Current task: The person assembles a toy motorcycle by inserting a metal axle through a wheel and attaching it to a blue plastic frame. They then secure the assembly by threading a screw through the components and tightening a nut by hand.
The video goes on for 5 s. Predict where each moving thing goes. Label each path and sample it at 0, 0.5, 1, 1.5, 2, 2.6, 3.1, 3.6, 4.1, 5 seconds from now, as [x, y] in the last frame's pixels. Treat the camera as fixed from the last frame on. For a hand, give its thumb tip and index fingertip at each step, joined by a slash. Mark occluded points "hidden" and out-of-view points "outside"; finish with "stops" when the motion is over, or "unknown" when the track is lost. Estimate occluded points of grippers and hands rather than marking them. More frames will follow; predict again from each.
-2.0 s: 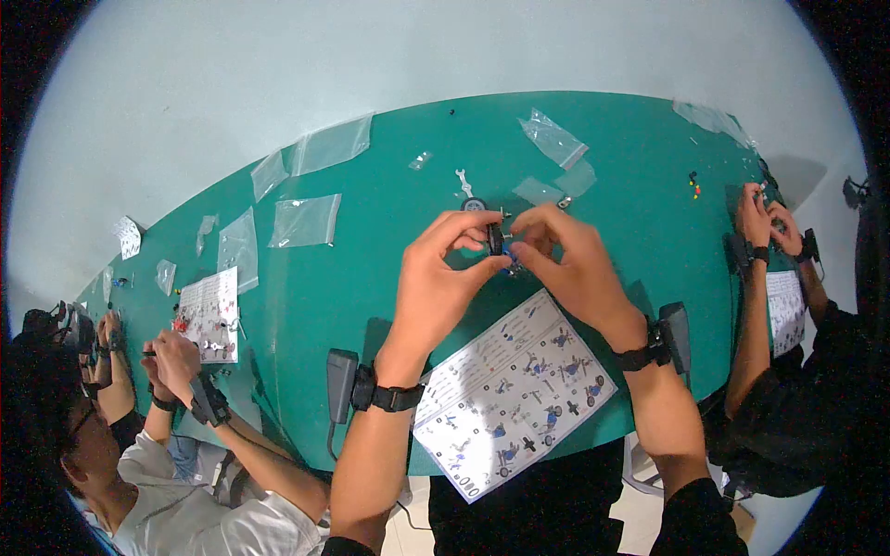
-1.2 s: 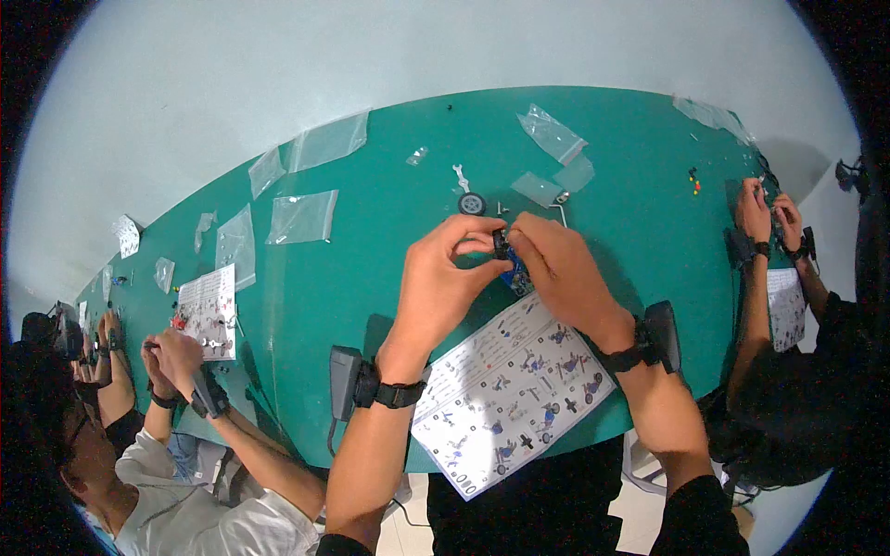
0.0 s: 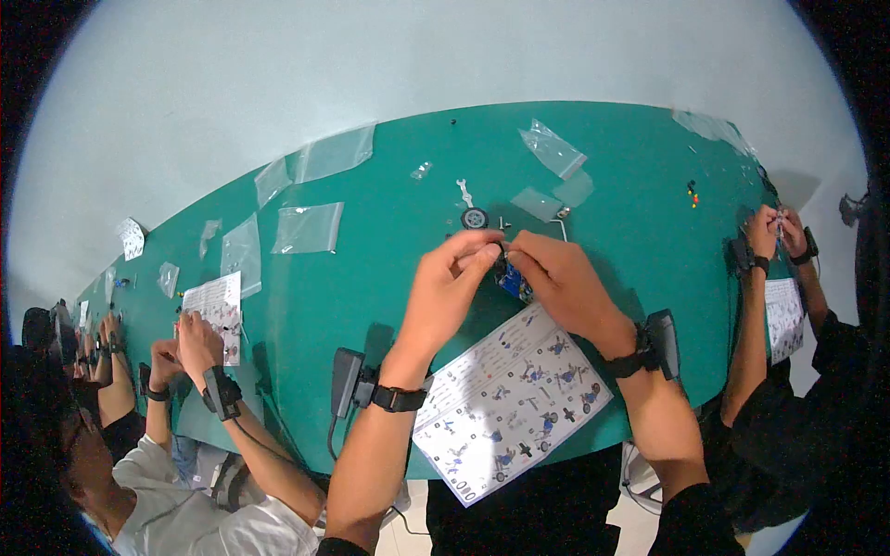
blue toy motorcycle assembly with black wheel: [509, 272] [514, 265] [514, 267] [508, 270] [509, 273] [509, 268] [510, 271] [509, 268] [511, 263] [569, 213]
left hand: [499, 263]/[501, 243] [493, 251]/[490, 228] [489, 258]/[490, 230] [496, 250]/[501, 242] [500, 261]/[507, 240] [498, 255]/[501, 226] [504, 256]/[507, 232] [502, 262]/[501, 231] [499, 257]/[495, 233] [480, 389]/[496, 315]
right hand: [515, 254]/[519, 254] [521, 242]/[526, 249] [519, 243]/[526, 252] [517, 247]/[523, 254] [515, 250]/[519, 258] [514, 247]/[517, 256] [516, 246]/[518, 254] [517, 246]/[518, 255] [520, 243]/[523, 250] [588, 191]/[583, 218]

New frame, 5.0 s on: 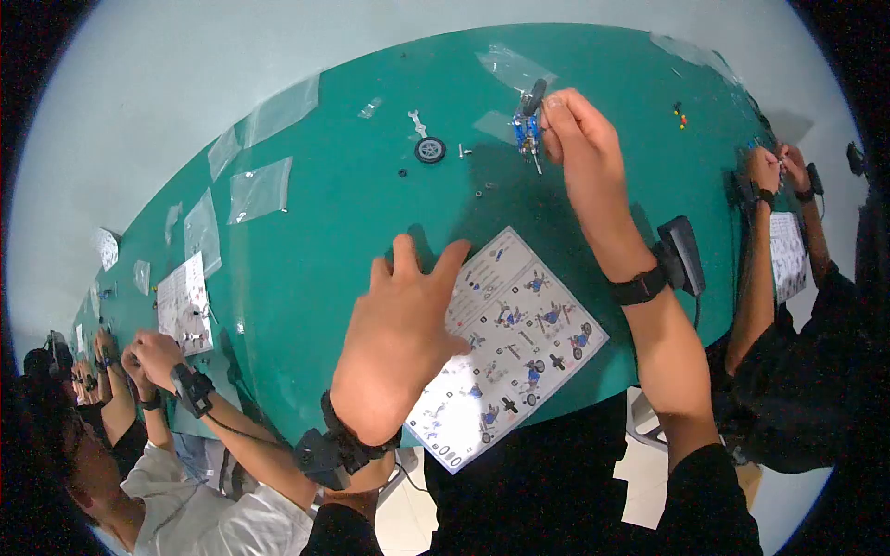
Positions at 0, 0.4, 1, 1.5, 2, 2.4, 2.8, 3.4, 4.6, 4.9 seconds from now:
blue toy motorcycle assembly with black wheel: [530, 125] [530, 122] [458, 203] [461, 201] [462, 199] [462, 204] [459, 196] [460, 198] [461, 197] [459, 206]
printed instruction sheet: [496, 347] [469, 296] [469, 288] stops
left hand: [450, 340]/[458, 252] [436, 257]/[456, 206] [433, 159]/[451, 154] [437, 171]/[444, 147] [450, 183]/[450, 152] [450, 184]/[451, 158] [434, 171]/[441, 145] [433, 168]/[439, 149] [452, 207]/[451, 155] [454, 203]/[455, 159]
right hand: [550, 98]/[549, 131] [552, 93]/[545, 122] [463, 180]/[470, 177] [470, 182]/[471, 178] [469, 172]/[479, 177] [468, 170]/[478, 178] [466, 171]/[476, 179] stops

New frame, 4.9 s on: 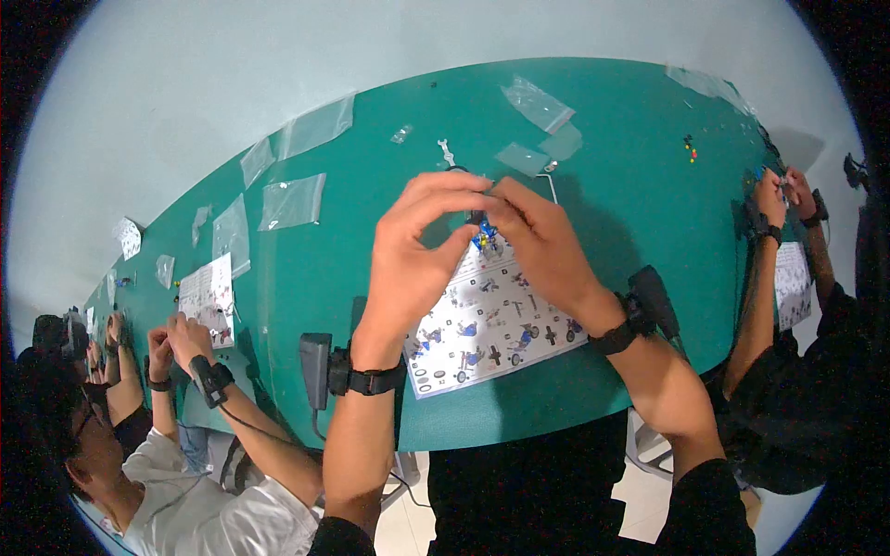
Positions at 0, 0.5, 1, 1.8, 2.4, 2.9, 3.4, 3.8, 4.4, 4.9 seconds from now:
blue toy motorcycle assembly with black wheel: [484, 232] [483, 234] [485, 230] [488, 222] [486, 223] [492, 216] [490, 219] [492, 222] [491, 220] [489, 227]
left hand: [480, 229]/[483, 190] [483, 231]/[487, 196] [484, 229]/[484, 194] [474, 223]/[470, 191] [463, 211]/[460, 203] [468, 214]/[467, 209] [470, 215]/[468, 209] [470, 214]/[469, 217] [459, 209]/[464, 224] [459, 208]/[464, 225]
right hand: [493, 203]/[494, 209] [491, 203]/[493, 208] [492, 203]/[494, 211] [496, 199]/[497, 209] [494, 199]/[499, 201] [484, 237]/[483, 184] [483, 239]/[482, 180] [488, 239]/[480, 184] [487, 237]/[484, 183] [488, 244]/[483, 188]

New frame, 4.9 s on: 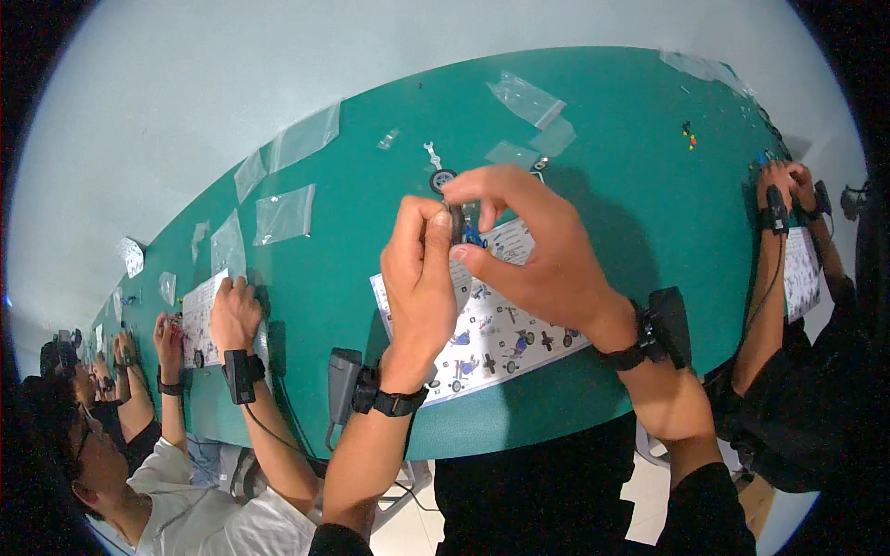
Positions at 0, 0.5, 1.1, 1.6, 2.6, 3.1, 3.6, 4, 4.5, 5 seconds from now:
blue toy motorcycle assembly with black wheel: [469, 231] [469, 241] [442, 218] [431, 233] [442, 225] [467, 231] [470, 245] [481, 244] [484, 236] [481, 232]
left hand: [438, 213]/[446, 229] [433, 209]/[443, 226] [412, 207]/[424, 224] [408, 205]/[420, 223] [409, 207]/[421, 219] [437, 217]/[449, 231] [434, 209]/[449, 229] [454, 212]/[464, 227] [483, 226]/[469, 180] [485, 234]/[467, 172]
right hand: [466, 248]/[456, 192] [456, 254]/[449, 206] [454, 280]/[431, 225] [455, 270]/[432, 222] [452, 262]/[457, 187] [465, 253]/[451, 193] [477, 227]/[471, 206] [483, 224]/[480, 201] [490, 219]/[489, 194] [495, 214]/[492, 194]

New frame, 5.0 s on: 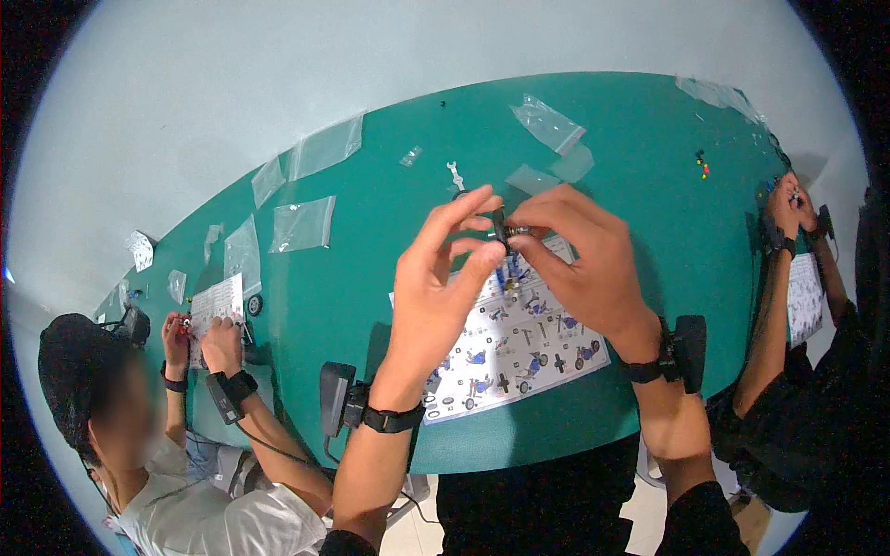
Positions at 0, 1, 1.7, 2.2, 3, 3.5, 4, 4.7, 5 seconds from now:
blue toy motorcycle assembly with black wheel: [506, 256] [495, 240] [481, 241] [484, 252] [480, 251] [474, 249] [476, 248] [486, 257] [486, 261]
left hand: [509, 257]/[495, 197] [480, 235]/[481, 223] [469, 235]/[473, 234] [472, 236]/[475, 239] [466, 238]/[473, 239] [460, 238]/[467, 237] [462, 237]/[469, 240] [471, 241]/[478, 242] [472, 241]/[480, 245]
right hand: [520, 239]/[518, 220] [499, 249]/[497, 210] [497, 262]/[481, 240] [493, 262]/[480, 233] [492, 263]/[479, 232] [488, 273]/[476, 236] [488, 267]/[490, 246] [493, 263]/[478, 218] [493, 268]/[477, 227]

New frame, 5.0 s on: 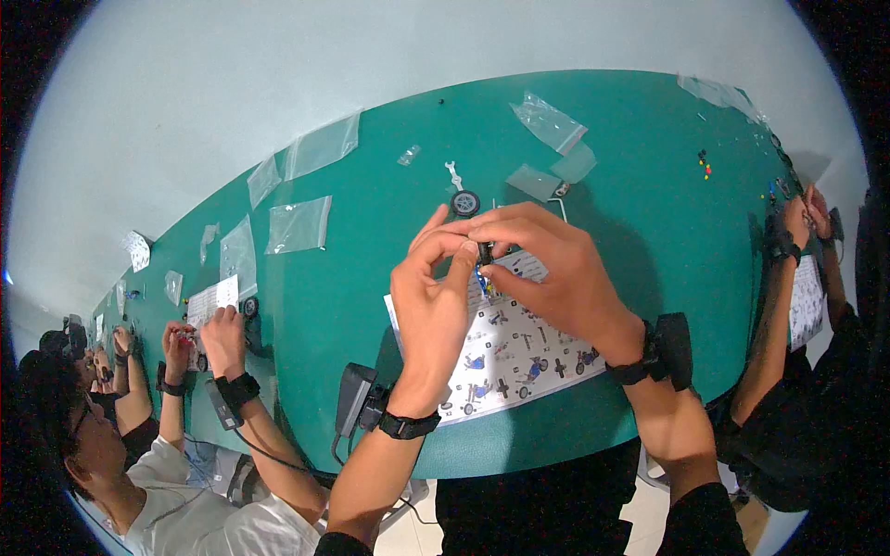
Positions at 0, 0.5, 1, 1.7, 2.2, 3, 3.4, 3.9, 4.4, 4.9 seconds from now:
blue toy motorcycle assembly with black wheel: [485, 265] [503, 253] [503, 241] [502, 229] [502, 238] [502, 258] [505, 262] [512, 262] [511, 256] [552, 219]
left hand: [471, 245]/[480, 248] [492, 249]/[493, 237] [499, 258]/[494, 228] [500, 259]/[488, 225] [486, 250]/[489, 223] [485, 259]/[481, 240] [489, 260]/[484, 241] [497, 264]/[495, 245] [496, 259]/[494, 238] [409, 306]/[408, 277]
right hand: [493, 273]/[476, 232] [507, 258]/[496, 213] [512, 243]/[505, 202] [512, 240]/[506, 204] [507, 252]/[500, 202] [499, 272]/[487, 224] [502, 271]/[489, 227] [505, 270]/[499, 232] [502, 252]/[498, 218] [543, 203]/[545, 170]

